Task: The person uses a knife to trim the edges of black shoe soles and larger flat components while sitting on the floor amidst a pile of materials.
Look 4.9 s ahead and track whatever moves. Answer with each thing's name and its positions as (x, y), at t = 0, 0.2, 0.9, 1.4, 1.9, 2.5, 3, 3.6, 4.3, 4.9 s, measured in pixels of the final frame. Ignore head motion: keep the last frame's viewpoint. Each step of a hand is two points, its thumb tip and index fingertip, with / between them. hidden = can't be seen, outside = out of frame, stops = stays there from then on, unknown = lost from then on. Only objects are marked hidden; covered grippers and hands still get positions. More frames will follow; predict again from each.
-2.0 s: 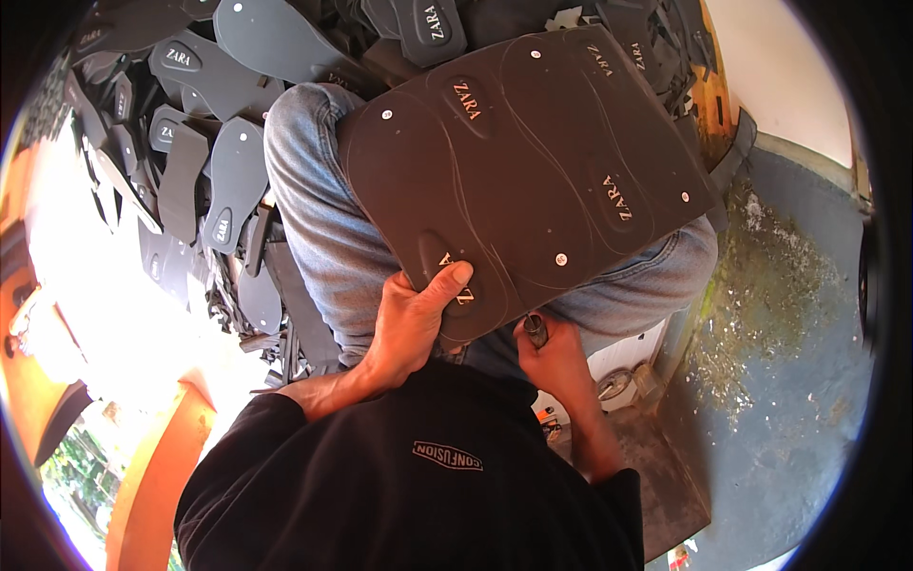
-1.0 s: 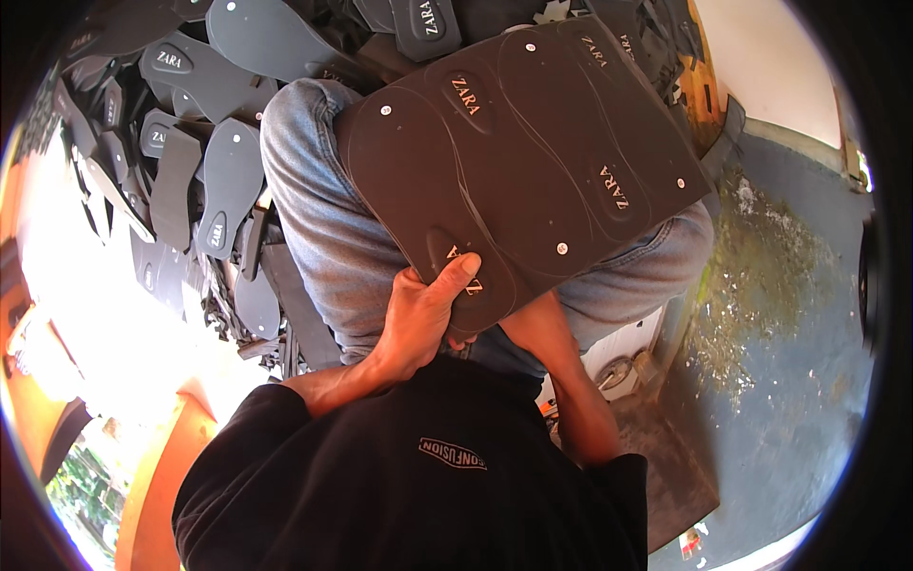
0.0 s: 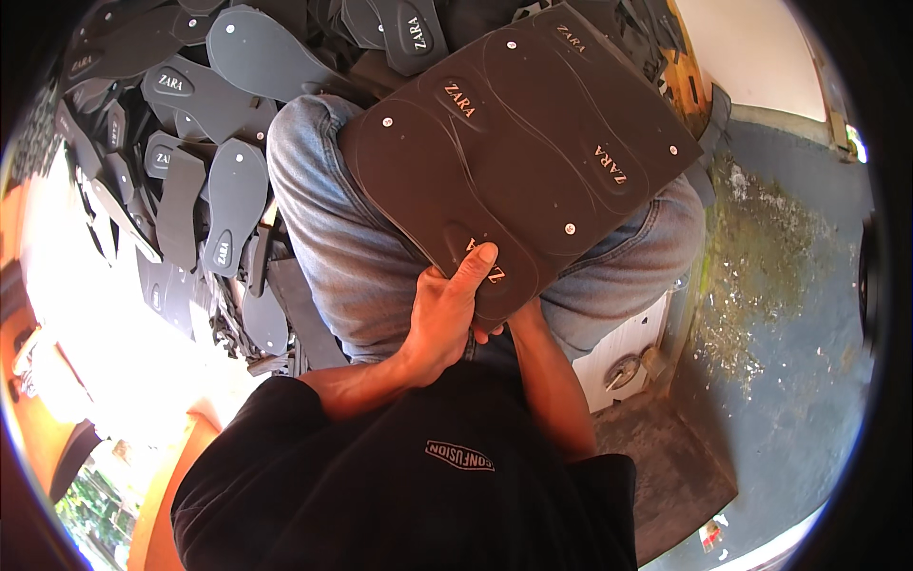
pointed cutting knife: hidden hidden hidden (432, 90) (527, 259) (499, 213) (685, 150) (573, 278) (537, 215) (526, 238)
large black sheet of sole outlines: (519, 157) (519, 156) (536, 138) (575, 102) stops
black ZARA shoe sole: hidden hidden (437, 215) (369, 244) (424, 292) (443, 298) (475, 104) (485, 182) (447, 214) (426, 263)
left hand: (487, 242)/(495, 270) (487, 244)/(495, 273) (478, 249)/(490, 277) (397, 324)/(402, 328) (414, 177)/(411, 196) (462, 212)/(441, 220) (469, 167)/(475, 143) (520, 213)/(524, 203) (479, 260)/(485, 245) (386, 161)/(401, 163)
right hand: (473, 257)/(479, 230) (474, 246)/(480, 220) (464, 194)/(478, 175) (396, 149)/(397, 166) (508, 258)/(531, 281) (494, 228)/(504, 230) (609, 155)/(605, 180) (563, 292)/(573, 314) (526, 231)/(535, 231) (500, 278)/(511, 296)

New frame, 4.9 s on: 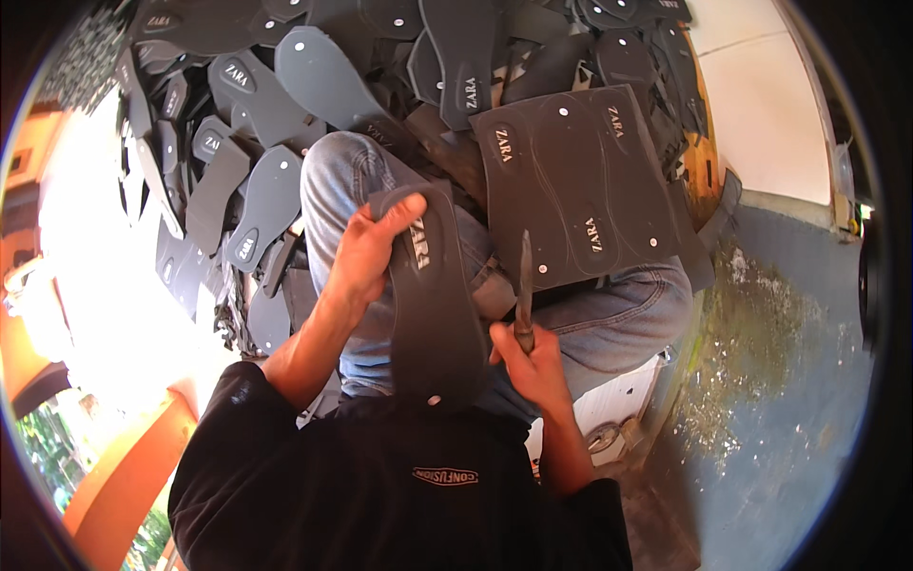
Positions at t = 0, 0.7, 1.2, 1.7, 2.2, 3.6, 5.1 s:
pointed cutting knife: (525, 293) (528, 233) (642, 254) (555, 330) (525, 290) (667, 341) (526, 373)
large black sheet of sole outlines: (573, 188) (573, 188) (573, 188) (573, 188) (573, 188) (524, 136) (519, 246)
black ZARA shoe sole: (432, 300) (455, 345) (469, 191) (471, 243) (446, 252) hidden hidden
left hand: (414, 203)/(426, 207) (495, 273)/(496, 274) (534, 248)/(541, 234) (514, 282)/(521, 272) (489, 315)/(495, 307) (428, 236)/(449, 218) (467, 297)/(472, 289)
right hand: (496, 325)/(504, 344) (516, 266)/(524, 277) (568, 267)/(563, 282) (544, 343)/(549, 364) (528, 310)/(536, 320) (619, 324)/(604, 342) (515, 386)/(518, 401)

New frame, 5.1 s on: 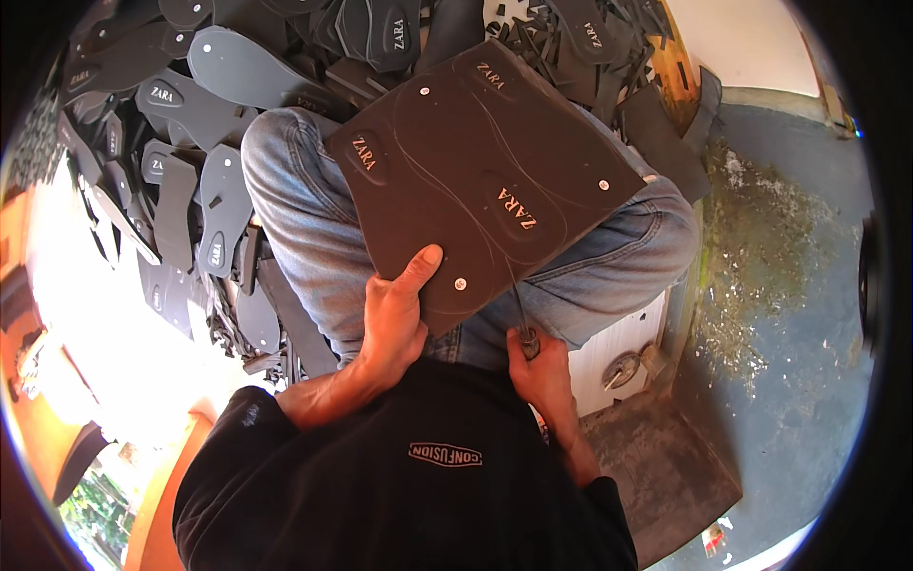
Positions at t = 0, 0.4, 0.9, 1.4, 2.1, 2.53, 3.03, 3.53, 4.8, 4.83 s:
pointed cutting knife: (522, 317) (515, 316) (512, 308) hidden hidden hidden hidden (353, 94) (505, 256) (504, 256)
large black sheet of sole outlines: (478, 178) (465, 168) (454, 162) (442, 156) (429, 157) (431, 161) (455, 138) (484, 103) stops
black ZARA shoe sole: hidden hidden hidden hidden hidden hidden (410, 209) (454, 246) (411, 292) (410, 292)
right hand: (512, 334)/(519, 349) (504, 319)/(513, 333) (494, 303)/(500, 297) (480, 284)/(483, 253) (457, 249)/(462, 215) (438, 233)/(446, 204) (412, 220)/(424, 195) (374, 142)/(370, 146) (507, 272)/(524, 283) (507, 273)/(523, 284)

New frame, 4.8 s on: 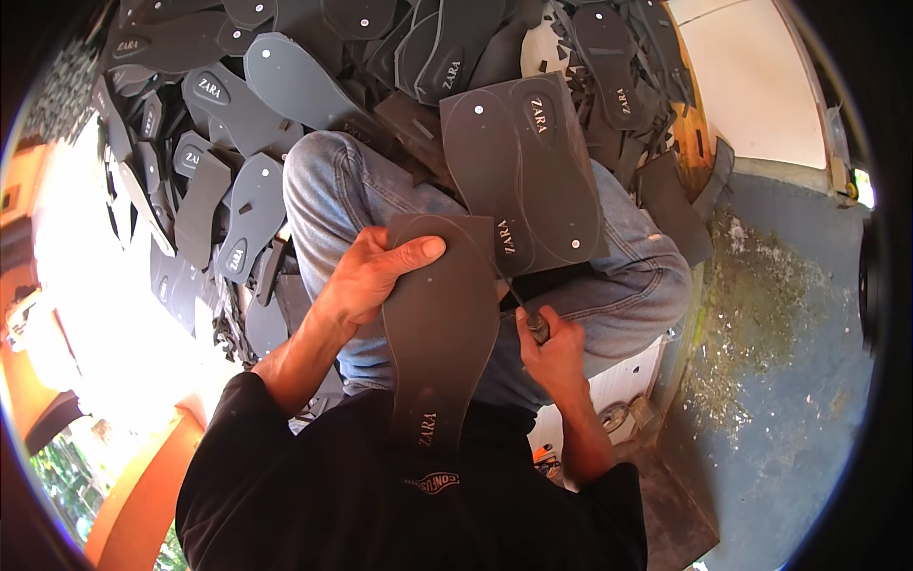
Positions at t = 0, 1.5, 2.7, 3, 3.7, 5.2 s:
pointed cutting knife: (519, 303) (561, 310) (513, 299) (506, 195) (601, 282) (548, 234)
black ZARA shoe sole: (438, 328) (471, 219) (426, 324) (437, 329) (460, 209) hidden
left hand: (434, 242)/(450, 245) (495, 256)/(504, 241) (441, 214)/(455, 231) (472, 240)/(481, 248) (515, 248)/(523, 237) (284, 266)/(266, 254)
right hand: (520, 319)/(534, 330) (551, 319)/(560, 341) (499, 308)/(517, 324) (501, 229)/(509, 238) (564, 291)/(563, 313) (525, 265)/(533, 269)

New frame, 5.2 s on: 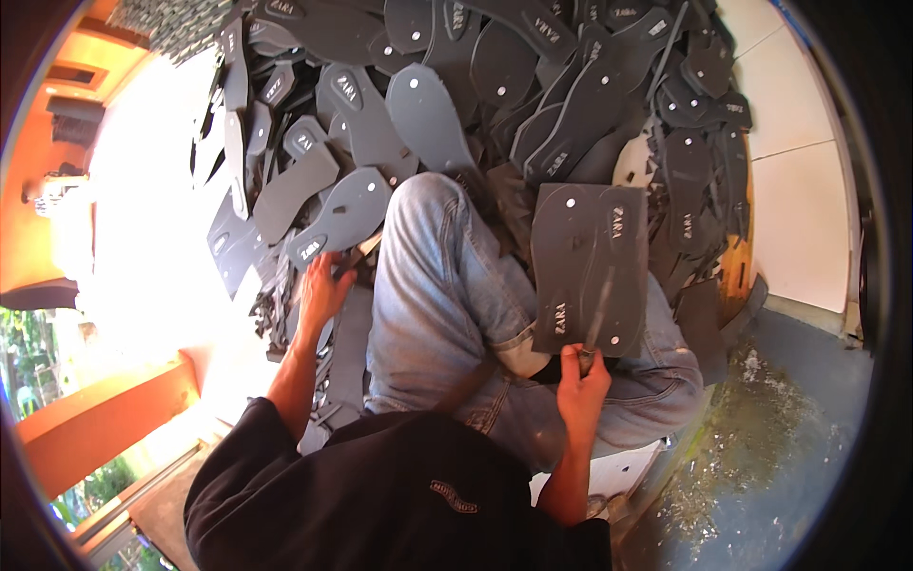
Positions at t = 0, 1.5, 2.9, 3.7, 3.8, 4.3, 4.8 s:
pointed cutting knife: (595, 325) (530, 280) (504, 276) (654, 398) (656, 396) (624, 376) (567, 407)
large black sheet of sole outlines: (589, 268) (589, 268) (589, 268) (606, 270) (608, 268) (586, 271) (584, 287)
dark-handled sharpening knife: (349, 258) (506, 285) (502, 252) (340, 260) stops
left hand: (351, 275)/(338, 257) (487, 300)/(481, 284) (448, 292)/(437, 278) (563, 319)/(553, 315) (579, 316)/(566, 315) (539, 300)/(539, 300) (537, 317)/(535, 336)
right hand: (569, 346)/(572, 352) (535, 314)/(517, 327) (515, 313)/(504, 328) (612, 398)/(618, 391) (615, 397)/(620, 390) (592, 393)/(598, 390) (550, 432)/(553, 426)

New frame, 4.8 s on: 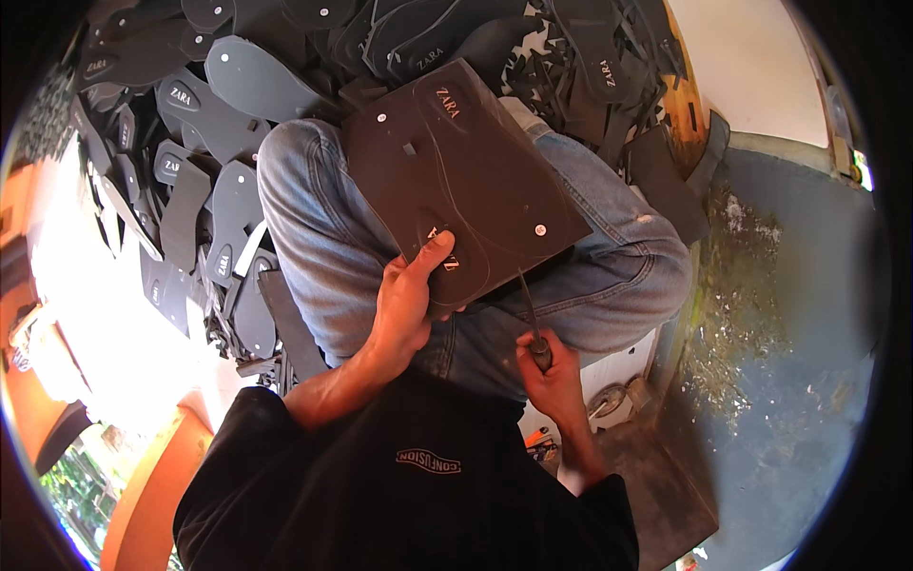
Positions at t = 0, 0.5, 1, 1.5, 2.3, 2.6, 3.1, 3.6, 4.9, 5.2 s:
pointed cutting knife: (532, 317) (525, 315) (523, 316) (514, 299) hidden hidden hidden hidden (504, 286) (484, 211)
large black sheet of sole outlines: (459, 186) (460, 179) (452, 174) (447, 175) (448, 172) (447, 171) (445, 170) (476, 166) (481, 195) (481, 195)
black ZARA shoe sole: hidden hidden hidden hidden hidden hidden hidden (397, 204) (405, 318) (420, 321)
left hand: (446, 234)/(456, 254) (445, 232)/(455, 255) (446, 242)/(452, 267) (447, 240)/(455, 267) (462, 229)/(467, 259) (462, 226)/(469, 255) (456, 226)/(465, 259) (424, 244)/(438, 275) (415, 218)/(426, 230) (442, 235)/(447, 241)
right hand: (523, 351)/(524, 343) (524, 348)/(523, 339) (519, 332)/(518, 328) (503, 302)/(507, 298) (450, 262)/(457, 238) (444, 244)/(451, 223) (448, 216)/(457, 200) (442, 200)/(453, 188) (493, 291)/(515, 313) (472, 221)/(487, 223)

